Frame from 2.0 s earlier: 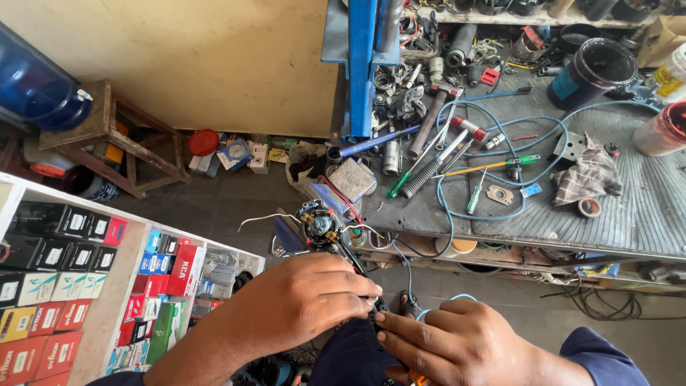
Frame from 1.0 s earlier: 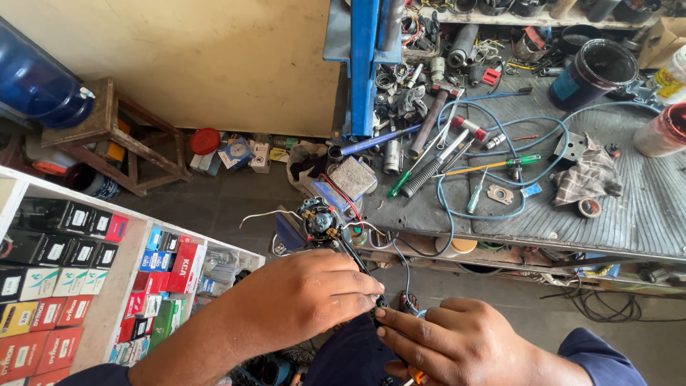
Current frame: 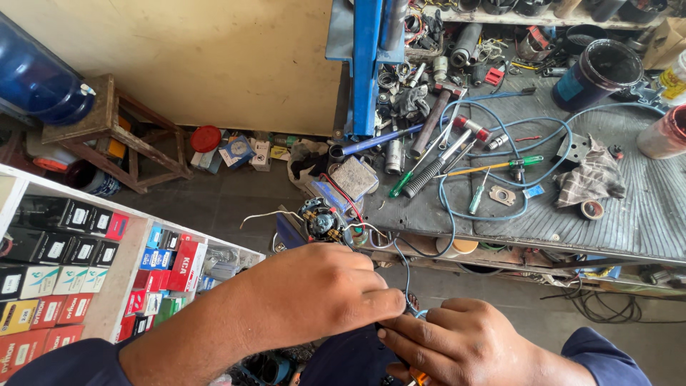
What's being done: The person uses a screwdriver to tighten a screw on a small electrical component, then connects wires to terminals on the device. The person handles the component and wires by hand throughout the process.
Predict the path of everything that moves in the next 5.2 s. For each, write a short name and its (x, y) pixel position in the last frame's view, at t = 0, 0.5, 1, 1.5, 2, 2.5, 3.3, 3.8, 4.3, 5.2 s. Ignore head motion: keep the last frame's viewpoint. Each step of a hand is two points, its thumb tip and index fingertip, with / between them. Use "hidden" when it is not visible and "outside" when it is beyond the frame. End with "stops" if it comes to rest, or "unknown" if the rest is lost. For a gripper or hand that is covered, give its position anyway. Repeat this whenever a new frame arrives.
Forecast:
orange-handled screwdriver: (419, 379) (422, 375) outside (543, 267) (458, 272) (411, 312) (299, 363) outside outside (463, 380)
left hand: (372, 319)/(382, 307) (378, 326)/(398, 313) (374, 326)/(396, 312) (411, 326)/(461, 300) outside/(380, 309) (387, 372)/(374, 333) outside outside outside (459, 367)/(453, 286)
right hand: (398, 365)/(389, 335) (401, 365)/(394, 336) outside/(392, 356) (559, 269)/(527, 290) (471, 259)/(462, 263) (419, 325)/(403, 282) (409, 342)/(407, 334) (417, 334)/(410, 324) (425, 322)/(419, 308) (431, 312)/(415, 326)

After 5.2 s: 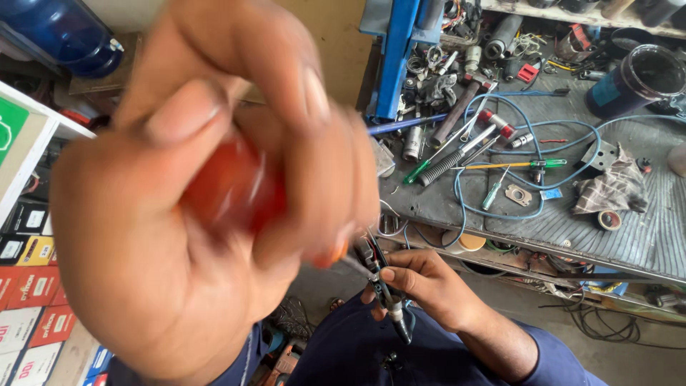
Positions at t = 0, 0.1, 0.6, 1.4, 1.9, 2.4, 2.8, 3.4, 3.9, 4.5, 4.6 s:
orange-handled screwdriver: (268, 209) (277, 235) (341, 244) (354, 256) (362, 264) (444, 229) (539, 202) (539, 276) outside (569, 374) (594, 356)
left hand: (202, 133)/(301, 132) (273, 122)/(335, 131) (445, 200)/(465, 189) (352, 276)/(378, 215) (536, 119)/(520, 170) unknown
right hand: (388, 273)/(372, 286) (389, 274)/(372, 292) (388, 291)/(375, 297) (399, 313)/(381, 304) (406, 308)/(385, 300) (409, 315)/(386, 298) (411, 316)/(389, 304) (424, 326)/(404, 318) (450, 359)/(416, 335) (628, 202)/(647, 186) (645, 195)/(662, 180)

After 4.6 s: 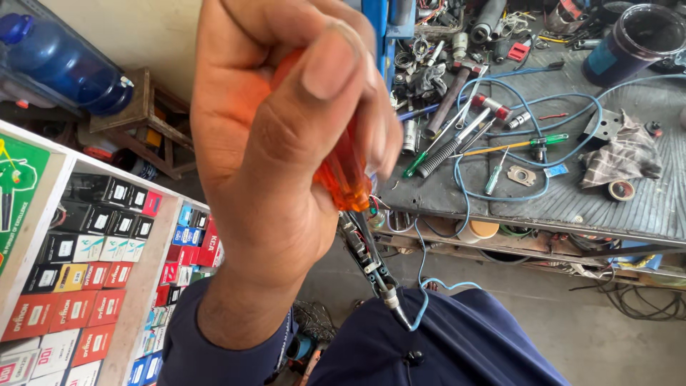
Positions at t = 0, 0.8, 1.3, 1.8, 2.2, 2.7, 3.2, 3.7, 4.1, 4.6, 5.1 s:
orange-handled screwdriver: (345, 177) (357, 219) (391, 158) (378, 204) (368, 131) (357, 166) (345, 202) (332, 241) (307, 240) hidden hidden
left hand: (278, 35)/(353, 90) (260, 85)/(336, 117) (355, 46)/(412, 142) (388, 12)/(457, 133) (416, 170)/(421, 223) (469, 117)/(502, 185) (516, 107)/(568, 172) (295, 113)/(358, 172) (251, 163)/(326, 199) (338, 351)/(384, 333) (427, 380)/(414, 304)
right hand: (594, 126)/(615, 111) (618, 140)/(641, 119) (620, 135)/(644, 111) (424, 292)/(391, 250) (392, 295)/(391, 238) (384, 288)/(388, 231) (389, 290)/(386, 245) (384, 296)/(383, 229) (381, 282)/(383, 227) (388, 283)/(388, 270) (388, 297)/(384, 242)

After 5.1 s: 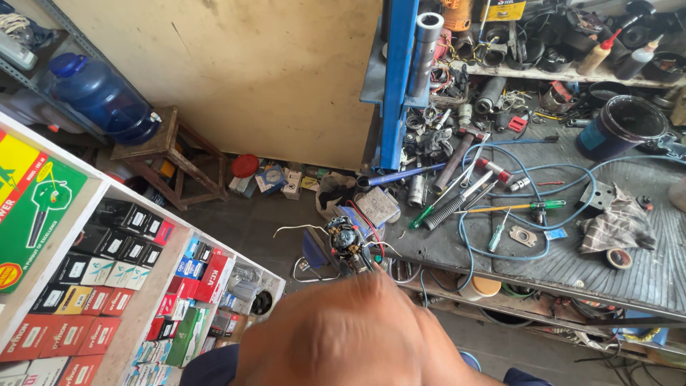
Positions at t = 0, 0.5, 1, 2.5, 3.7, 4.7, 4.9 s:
left hand: (391, 346)/(390, 303) (305, 249)/(405, 288) (334, 209)/(359, 284) (471, 228)/(508, 272) (494, 314)/(489, 344) (483, 292)/(470, 347) (465, 333)/(471, 329)
right hand: (377, 337)/(377, 281) (370, 356)/(362, 308) (367, 357)/(363, 294) unknown

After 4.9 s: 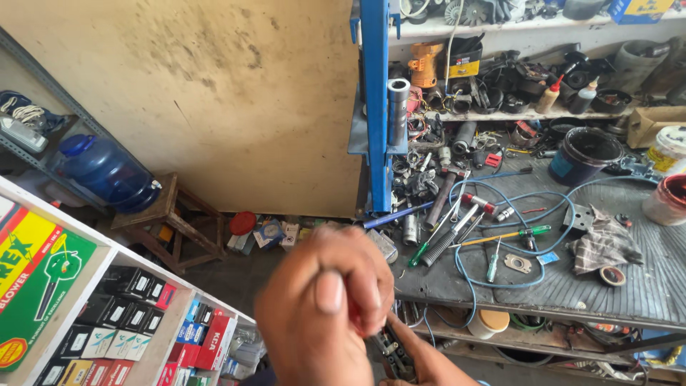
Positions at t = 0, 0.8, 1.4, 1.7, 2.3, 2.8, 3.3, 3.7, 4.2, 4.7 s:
orange-handled screwdriver: (359, 320) (293, 315) outside outside (494, 371) outside outside stops
blue power cable: (485, 285) (485, 285) (485, 285) (485, 285) (485, 285) (485, 285) (492, 299) (492, 302) (491, 293) (502, 295)
left hand: (328, 268)/(368, 291) (273, 378)/(332, 353) outside (387, 385)/(389, 358) (442, 354)/(448, 339) (465, 383)/(466, 360) outside outside outside outside
right hand: (384, 385)/(381, 313) outside/(393, 331) outside/(423, 385) (485, 381)/(486, 365) (518, 380)/(517, 360) outside outside/(540, 385) outside outside outside

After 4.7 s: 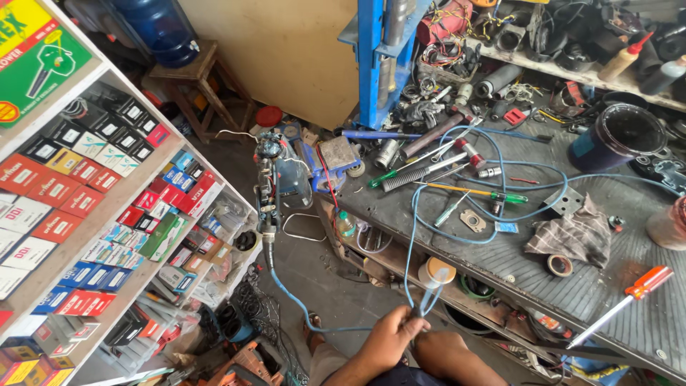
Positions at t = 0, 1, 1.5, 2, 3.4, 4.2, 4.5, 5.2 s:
blue power cable: (437, 232) (436, 227) (430, 222) (425, 220) (416, 210) stops
black rubber cable sleeve: (413, 322) (365, 302) (335, 277) (260, 241) (236, 197) (245, 192) (256, 188) hidden
left hand: (420, 320)/(421, 321) (355, 329)/(365, 303) (327, 312)/(326, 310) (279, 285)/(282, 279) (216, 180)/(229, 169) (223, 180)/(258, 160) (214, 109)/(209, 90) (215, 101)/(212, 87)
right hand: (418, 352)/(421, 350) (361, 315)/(350, 303) (332, 293)/(336, 299) (248, 264)/(276, 263) (237, 220)/(254, 210) (232, 199)/(266, 198) (247, 176)/(289, 179) (292, 153)/(304, 143)

